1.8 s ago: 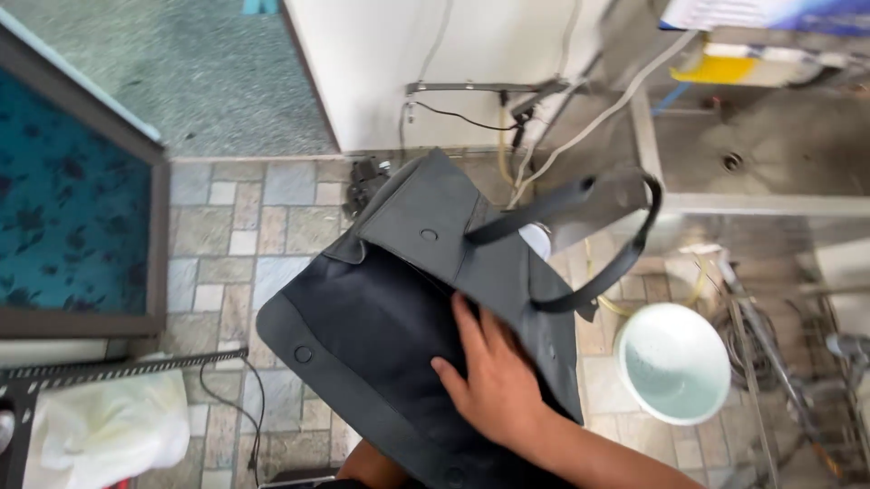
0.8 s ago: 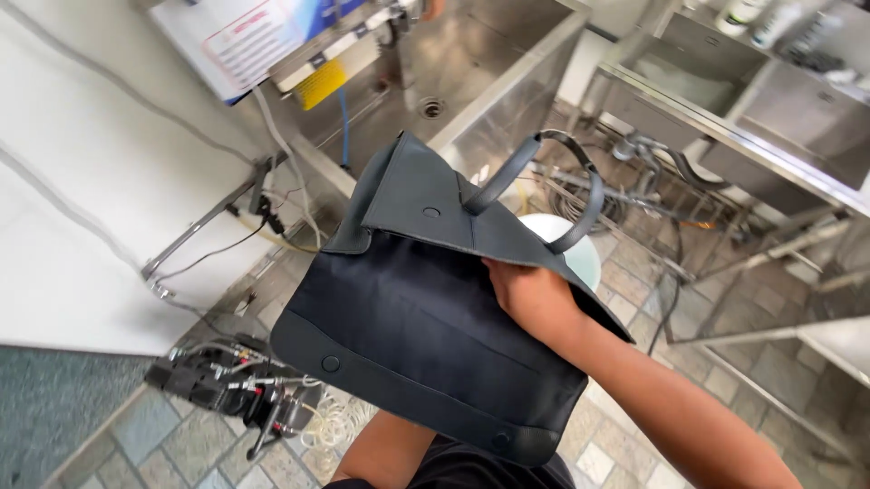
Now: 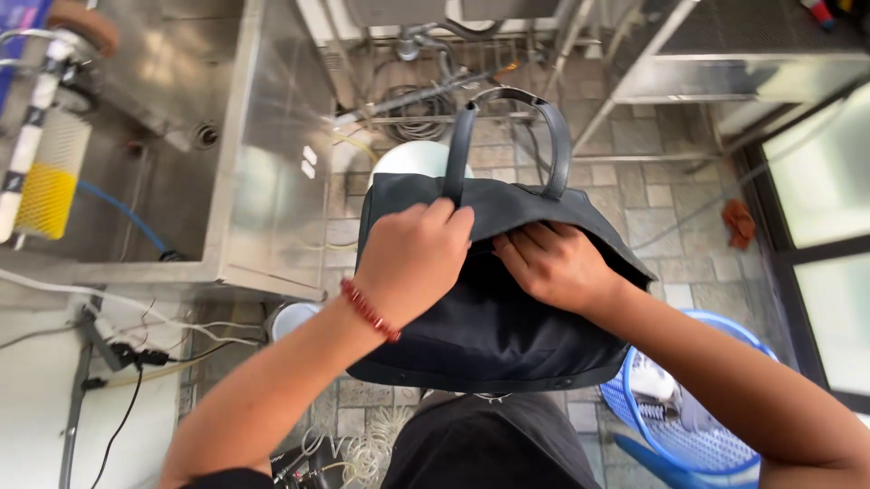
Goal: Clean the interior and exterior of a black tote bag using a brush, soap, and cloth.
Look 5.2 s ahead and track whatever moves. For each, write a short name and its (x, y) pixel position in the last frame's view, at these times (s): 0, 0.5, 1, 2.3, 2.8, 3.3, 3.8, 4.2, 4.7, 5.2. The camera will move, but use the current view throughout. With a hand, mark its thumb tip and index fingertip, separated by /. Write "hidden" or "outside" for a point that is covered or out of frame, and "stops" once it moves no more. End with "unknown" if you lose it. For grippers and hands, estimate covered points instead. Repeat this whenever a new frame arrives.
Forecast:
black tote bag: (489, 285) (720, 229) (769, 130) outside outside outside outside outside outside outside
left hand: (470, 252)/(470, 204) (773, 151)/(761, 154) (862, 42)/(855, 41) outside outside outside outside outside outside outside
right hand: (509, 256)/(502, 235) (706, 225)/(709, 225) (689, 159)/(690, 154) outside outside outside outside outside outside outside

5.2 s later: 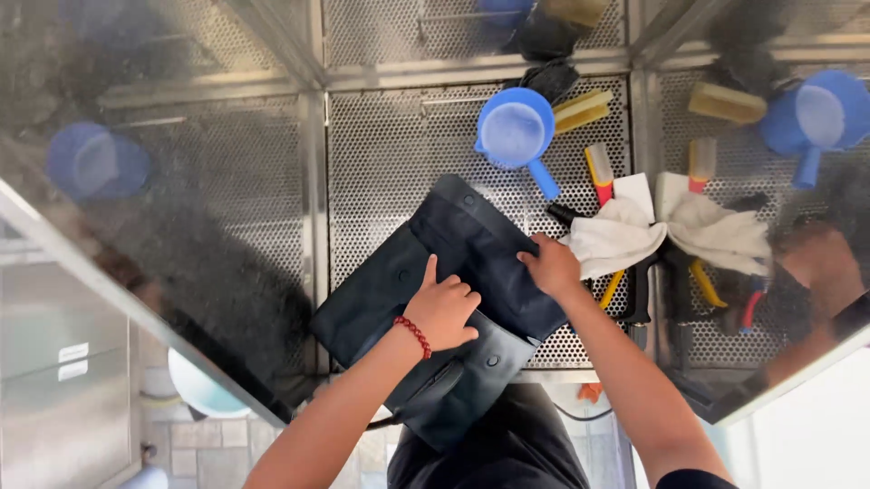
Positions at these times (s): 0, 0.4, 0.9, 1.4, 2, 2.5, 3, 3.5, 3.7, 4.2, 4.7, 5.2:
black tote bag: (438, 310) (436, 282) (458, 276) (459, 289) (469, 277) (467, 280) (453, 286) (435, 291) (434, 287) (436, 288) (441, 282) (450, 289)
blue scrub brush with red handle: (561, 277) (561, 277) (561, 277) (561, 277) (561, 277) (569, 269) (583, 210) (509, 124) (509, 130) (529, 85) (526, 62) (555, 32)
left hand: (472, 334)/(465, 306) (484, 282)/(456, 278) (478, 287)/(462, 288) (453, 357)/(441, 350) (483, 321)/(460, 319) (482, 315)/(458, 316) (485, 305)/(465, 301) (477, 313)/(468, 296) (476, 319)/(469, 302) (475, 325)/(465, 309) (472, 328)/(464, 312) (482, 311)/(472, 304)
right hand: (518, 255)/(532, 244) (517, 221)/(521, 212) (538, 298)/(527, 288) (492, 258)/(492, 243) (549, 303)/(562, 273) (575, 285)/(597, 246) (581, 230)/(597, 207) (522, 141)/(512, 136) (526, 140)/(518, 132) (539, 86)/(543, 68) (545, 71)/(543, 75) (562, 59)/(571, 30)

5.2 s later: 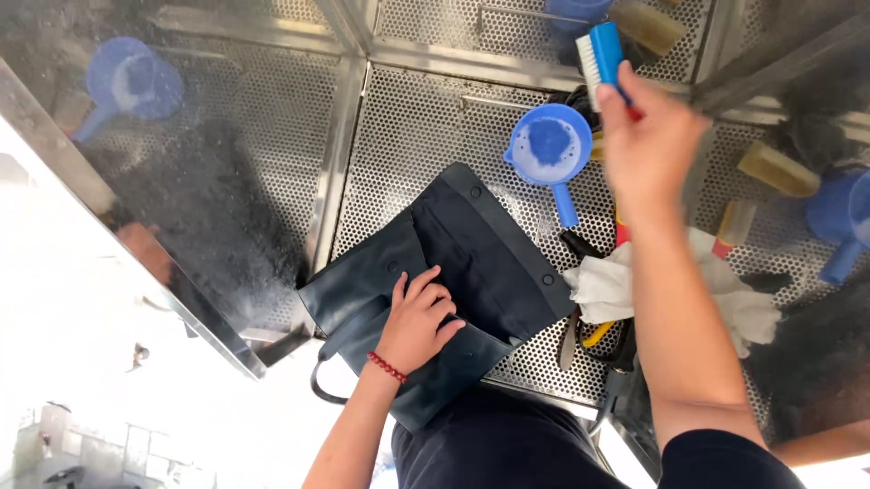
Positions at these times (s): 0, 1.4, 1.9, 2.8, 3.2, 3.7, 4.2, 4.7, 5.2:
black tote bag: (432, 295) (437, 278) (429, 281) (418, 276) (416, 276) (416, 277) (415, 268) (419, 260) (413, 257)
blue scrub brush with red handle: (604, 61) (593, 108) (448, 205) (430, 195) (424, 183) (460, 237) (431, 244) (427, 231) (447, 216)
left hand: (458, 325)/(450, 316) (472, 273)/(464, 261) (462, 265)/(447, 254) (427, 236)/(419, 221) (426, 249)/(411, 236) (427, 247)/(412, 226) (411, 240)/(403, 245) (406, 238)/(400, 242) (410, 245)/(402, 246)
right hand: (598, 97)/(616, 68) (592, 139)/(605, 115) (456, 221)/(456, 201) (444, 214)/(437, 194) (445, 198)/(433, 183) (484, 245)/(461, 231) (462, 226)/(451, 212) (453, 221)/(447, 215) (471, 226)/(452, 210)

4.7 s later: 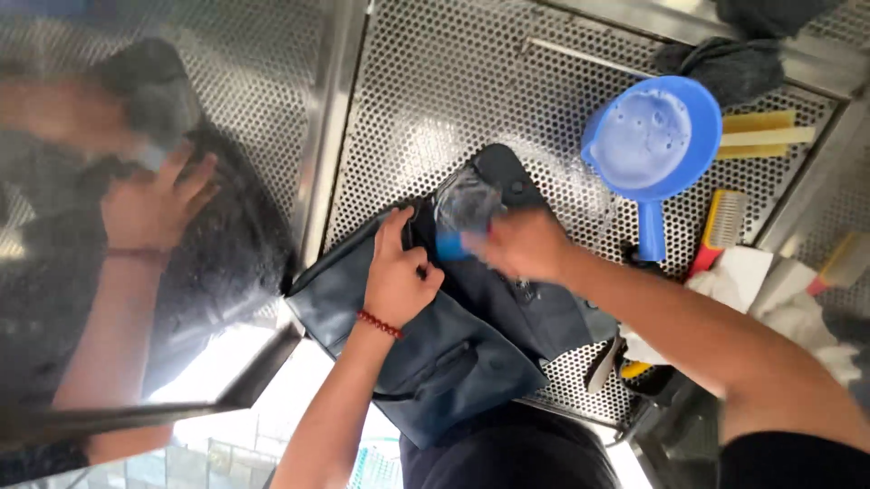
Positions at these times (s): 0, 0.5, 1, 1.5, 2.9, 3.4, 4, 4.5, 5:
black tote bag: (444, 296) (437, 292) (441, 307) (448, 308) (475, 305) (495, 311) (491, 313) (492, 315) (485, 307)
blue scrub brush with red handle: (455, 244) (486, 235) (481, 178) (538, 313) (565, 306) (585, 338) (554, 350) (544, 328) (542, 298)
left hand: (429, 262)/(421, 268) (434, 273)/(423, 275) (432, 270)/(427, 254) (453, 265)/(442, 219) (455, 261)/(450, 218) (476, 336)/(481, 321) (470, 372)/(475, 363) stops
right hand: (490, 233)/(482, 224) (516, 249)/(494, 229) (488, 205)/(493, 180) (537, 328)/(536, 307) (560, 328)/(574, 314) (573, 368)/(588, 358) (548, 377)/(556, 358) (545, 357)/(540, 337) (542, 328)/(544, 321)

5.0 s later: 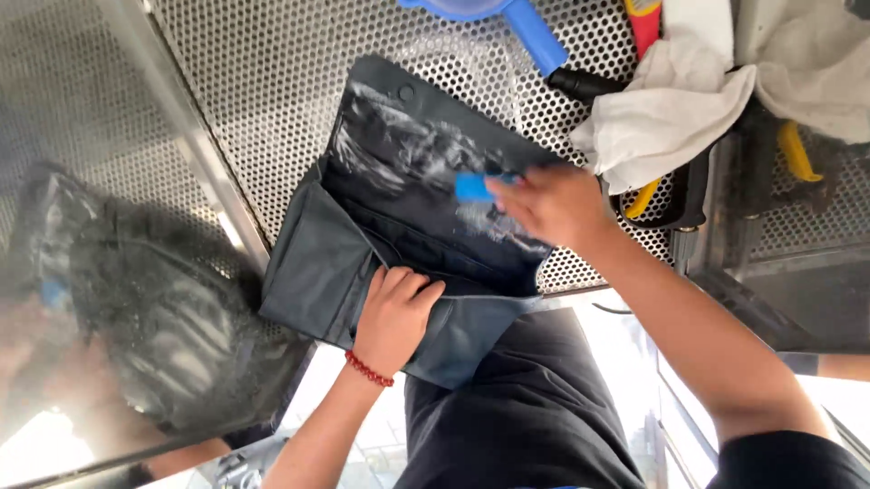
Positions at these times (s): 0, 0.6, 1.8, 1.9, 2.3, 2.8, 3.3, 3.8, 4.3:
black tote bag: (415, 228) (391, 234) (376, 264) (374, 267) (379, 269) (382, 275) (383, 272) (387, 280) (394, 282)
blue scrub brush with red handle: (478, 187) (466, 244) outside outside outside outside outside outside outside
left hand: (432, 299)/(439, 287) (413, 307)/(421, 292) (416, 309)/(422, 309) (412, 307)/(418, 308) (414, 306)/(421, 305) (412, 323)/(421, 322) (417, 316)/(424, 316) (420, 317)/(428, 319) (422, 312)/(427, 311)
right hand: (496, 218)/(493, 210) (483, 233)/(470, 231) outside outside outside outside outside outside outside

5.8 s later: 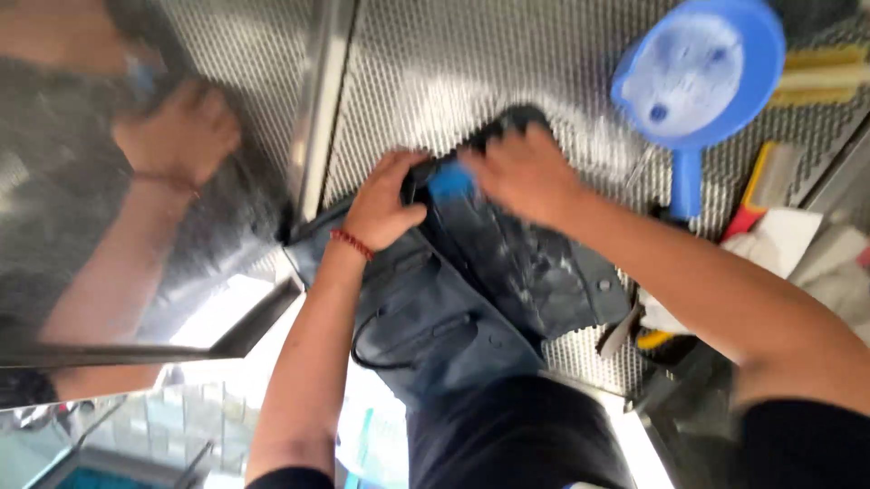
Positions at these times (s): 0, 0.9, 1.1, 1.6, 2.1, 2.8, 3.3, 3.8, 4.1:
black tote bag: (451, 265) (453, 251) (462, 247) (464, 252) (455, 242) (440, 244) (442, 247) (447, 254) (446, 256)
blue scrub brush with red handle: (453, 181) (458, 220) (456, 210) (490, 279) (502, 289) (506, 313) (508, 325) (515, 355) (515, 342)
left hand: (418, 216)/(424, 165) (419, 216)/(428, 161) (430, 208)/(437, 167) (453, 331)/(456, 324) (459, 326)/(464, 315) (471, 337)/(475, 332) (503, 380)/(506, 373) (501, 386)/(504, 382) (500, 388)/(502, 389)
right hand: (489, 216)/(475, 188) (481, 226)/(471, 196) (493, 235)/(478, 203) (520, 280)/(497, 264) (518, 282)/(498, 252) (525, 304)/(506, 290) (531, 301)/(504, 292) (538, 318)/(543, 316) (539, 350)/(519, 336)

